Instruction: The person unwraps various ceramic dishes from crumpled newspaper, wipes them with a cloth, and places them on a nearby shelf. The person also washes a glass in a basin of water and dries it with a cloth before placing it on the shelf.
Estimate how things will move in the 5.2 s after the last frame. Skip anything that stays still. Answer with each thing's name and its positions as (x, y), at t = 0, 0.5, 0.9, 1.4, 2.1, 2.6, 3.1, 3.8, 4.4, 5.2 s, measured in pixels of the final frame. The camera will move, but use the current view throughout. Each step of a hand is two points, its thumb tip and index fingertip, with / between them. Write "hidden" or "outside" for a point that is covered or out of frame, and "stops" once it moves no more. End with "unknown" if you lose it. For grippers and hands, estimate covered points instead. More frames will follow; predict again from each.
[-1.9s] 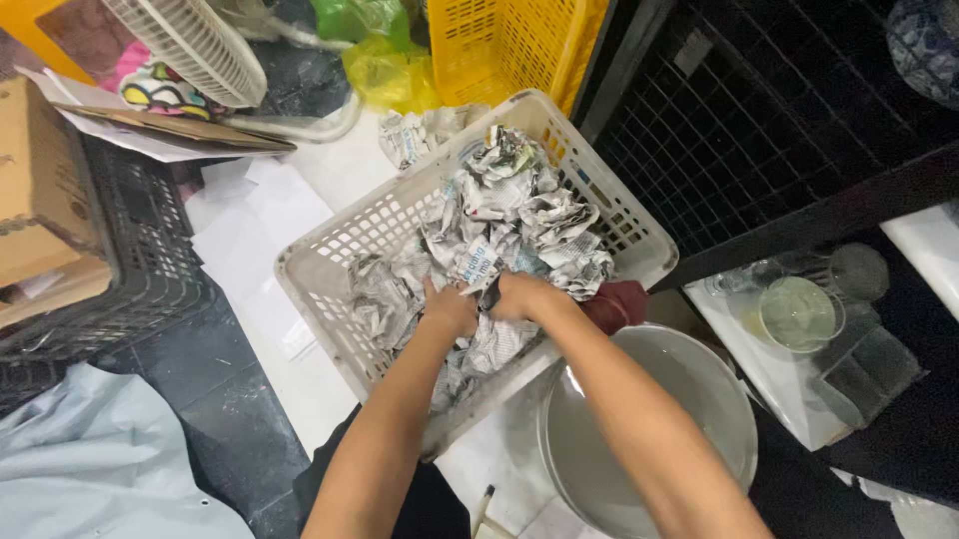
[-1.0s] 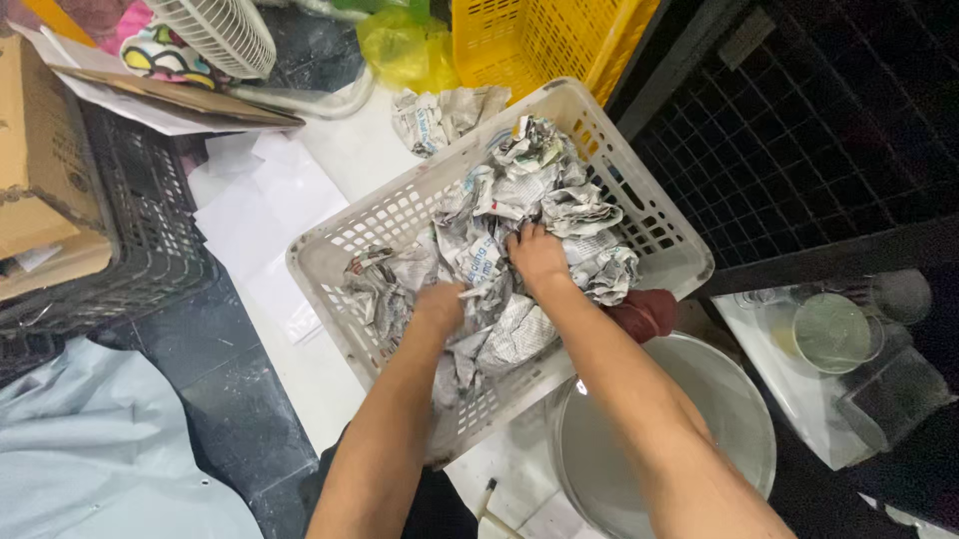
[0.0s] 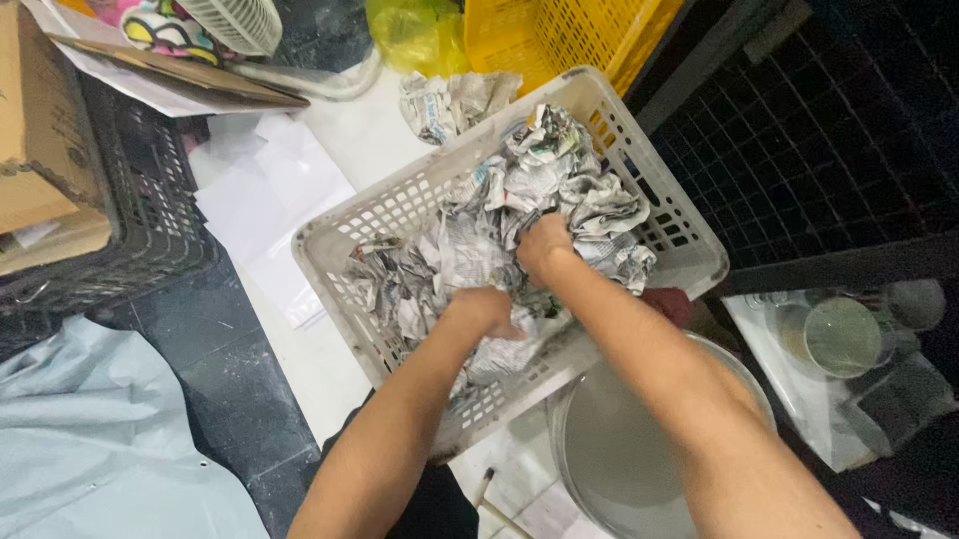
cream ceramic dish with brown sunburst pattern: hidden hidden hidden hidden hidden hidden hidden (682, 378) (644, 344) (679, 489)
newspaper sheet with light blue panel: hidden (510, 245) (555, 234) (629, 321) (701, 394) (693, 382) (684, 400) (781, 371) (737, 363) (644, 448)
left hand: (521, 343)/(498, 314) (515, 346)/(485, 259) (489, 206)/(541, 214) (547, 305)/(599, 300) (673, 393)/(683, 363) (664, 387)/(665, 352) (605, 348)/(678, 353) (674, 413)/(680, 364) (639, 370)/(639, 328) (669, 495)/(687, 438)
right hand: (535, 277)/(534, 260) (521, 248)/(525, 227) (603, 231)/(589, 243) (677, 316)/(653, 325) (747, 415)/(788, 366) (635, 463)/(729, 386) (667, 475)/(699, 408) (840, 402)/(804, 361) (793, 383)/(787, 358) (749, 495)/(706, 382)

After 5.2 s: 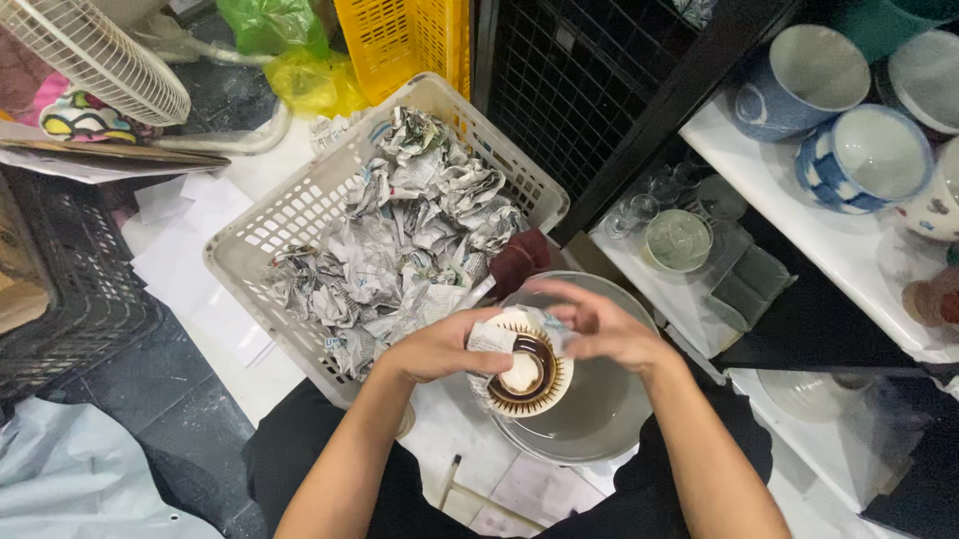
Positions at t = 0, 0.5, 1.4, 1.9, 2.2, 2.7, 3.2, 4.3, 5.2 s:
cream ceramic dish with brown sunburst pattern: (523, 367) (531, 308) (548, 284) (538, 296) (536, 289) (543, 301) (550, 307) (577, 364) (639, 294)
newspaper sheet with light blue panel: (491, 341) (550, 371) (507, 342) (515, 384) (525, 376) (521, 381) (514, 378) (504, 353) (539, 336)
left hand: (508, 367)/(530, 331) (516, 359)/(512, 270) (487, 308)/(504, 287) (510, 314)/(518, 290) (505, 313)/(503, 279) (512, 324)/(512, 279) (510, 341)/(523, 284) (477, 324)/(491, 315) (432, 336)/(463, 342)
right hand: (568, 353)/(538, 286) (556, 318)/(544, 289) (580, 296)/(569, 270) (567, 309)/(562, 277) (578, 296)/(610, 245) (565, 306)/(561, 282) (587, 294)/(580, 286) (615, 326)/(593, 336) (633, 301)/(616, 285)

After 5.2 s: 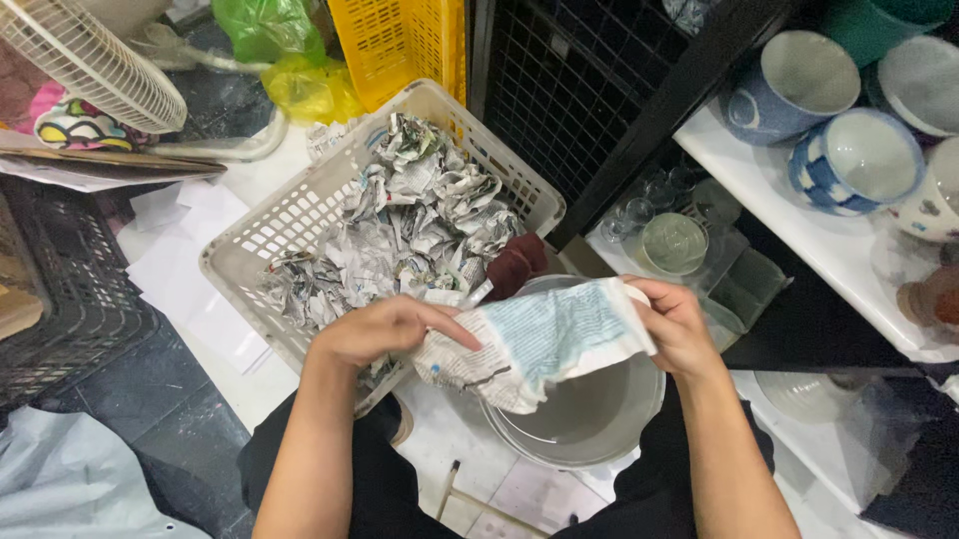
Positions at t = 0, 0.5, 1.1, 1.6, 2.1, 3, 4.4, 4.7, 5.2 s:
cream ceramic dish with brown sunburst pattern: (635, 296) (576, 284) (554, 327) (571, 321) (555, 337) (558, 310) (553, 327) (584, 283) (529, 323)
newspaper sheet with light blue panel: (536, 338) (522, 362) (506, 274) (504, 303) (493, 332) (497, 344) (489, 329) (504, 318) (511, 375)
left hand: (430, 339)/(462, 345) (490, 371)/(503, 371) (506, 339)/(506, 253) (494, 314)/(489, 291) (493, 327)/(497, 281) (488, 360)/(517, 320) (504, 317)/(507, 308) (504, 315)/(495, 305) (480, 289)/(517, 287)
right hand: (630, 303)/(613, 287) (598, 288)/(577, 285) (586, 290)/(557, 287) (606, 292)/(572, 286) (577, 299)/(556, 305) (589, 279)/(569, 281) (576, 288)/(554, 294) (625, 265)/(600, 261) (545, 368)/(532, 348)

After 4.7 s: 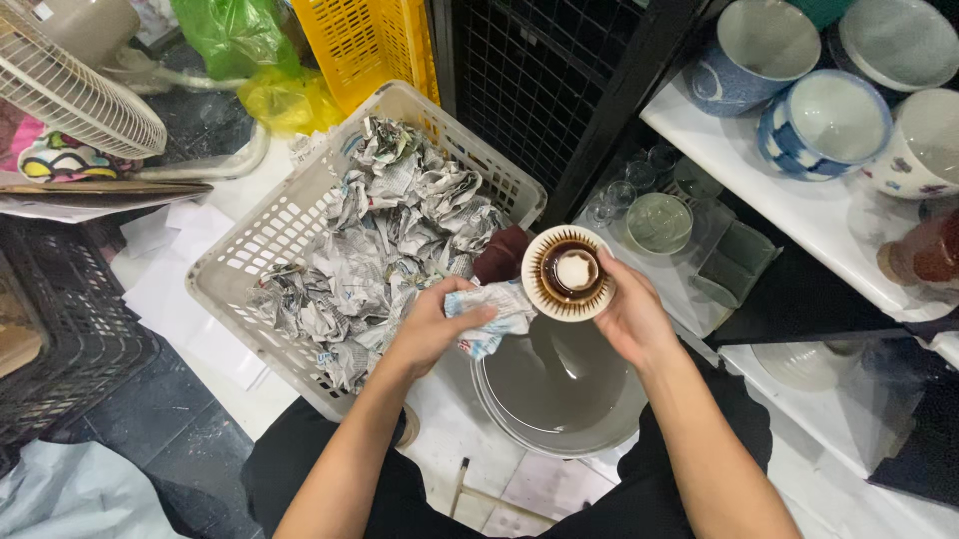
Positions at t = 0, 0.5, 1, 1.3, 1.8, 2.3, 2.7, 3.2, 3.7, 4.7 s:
cream ceramic dish with brown sunburst pattern: (568, 273) (514, 318) (510, 312) (539, 344) (754, 401) outside outside outside outside hidden
newspaper sheet with light blue panel: (491, 314) (501, 370) (560, 390) (596, 402) (660, 423) outside outside outside (875, 447) (351, 293)
left hand: (490, 312)/(482, 302) (463, 288)/(501, 283) (499, 306)/(501, 288) (527, 337)/(534, 317) (651, 396)/(664, 372) (912, 462)/(913, 359) (945, 455)/(930, 339) (941, 453)/(936, 354) (835, 420)/(841, 341) (341, 308)/(341, 287)
right hand: (607, 252)/(582, 250) (534, 360)/(518, 342) (543, 337)/(558, 283) (577, 363)/(568, 353) (797, 440)/(774, 416) outside outside outside (937, 424)/outside (406, 262)/(409, 263)

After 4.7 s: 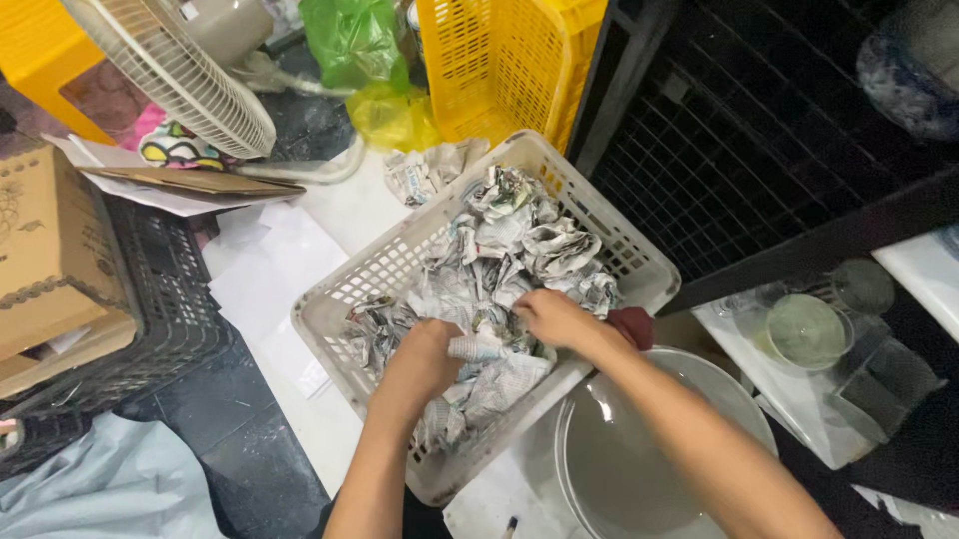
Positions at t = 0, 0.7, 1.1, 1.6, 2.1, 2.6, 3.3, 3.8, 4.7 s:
newspaper sheet with light blue panel: (477, 350) (493, 340) (495, 341) (496, 344) (498, 343) (492, 338) (466, 307) (425, 298) (425, 298)
newspaper sheet with red lettering and green panel: hidden hidden hidden hidden hidden hidden (490, 283) (519, 302) (520, 275)
left hand: (460, 362)/(460, 337) (460, 351)/(454, 327) (464, 349)/(454, 329) (463, 350)/(454, 328) (464, 345)/(456, 325) (459, 340)/(451, 315) (455, 325)/(444, 278) (497, 328)/(483, 268) (479, 291)/(490, 248)
right hand: (518, 313)/(518, 311) (503, 304)/(525, 282) (502, 303)/(513, 271) (518, 293)/(516, 273) (541, 293)/(521, 268) (512, 271)/(517, 269) (517, 288)/(509, 272) (538, 311)/(529, 294) (569, 270)/(561, 243)

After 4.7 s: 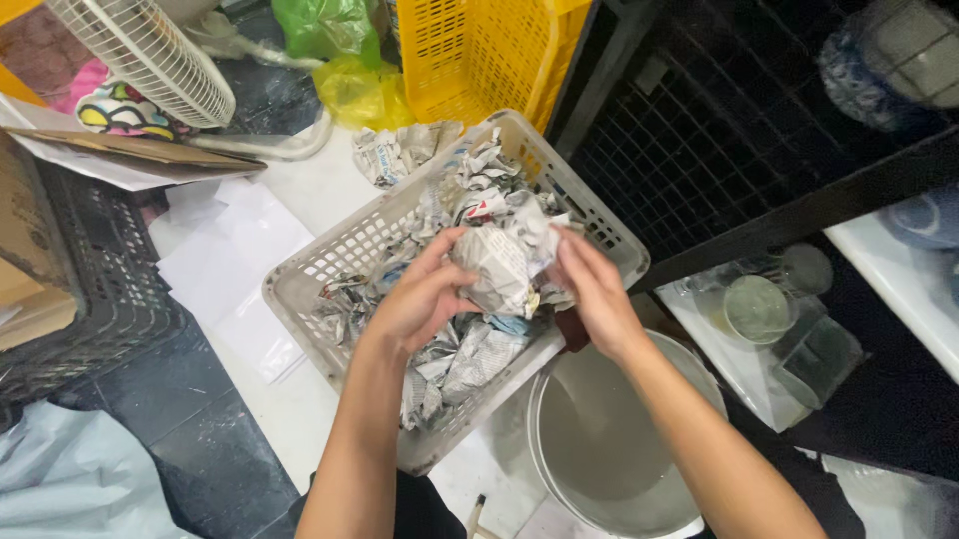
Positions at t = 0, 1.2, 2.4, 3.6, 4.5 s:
newspaper sheet with red lettering and green panel: (508, 259) (612, 366) (672, 321) (680, 329) (649, 321)
small white ceramic dish: hidden hidden (595, 354) (603, 353) (614, 388)
left hand: (468, 274)/(478, 231) (589, 329)/(612, 311) (609, 352)/(613, 332) (563, 346)/(571, 308) (596, 365)/(575, 350)
right hand: (556, 255)/(548, 228) (625, 392)/(630, 376) (653, 345)/(644, 325) (647, 356)/(654, 335) (640, 359)/(641, 331)

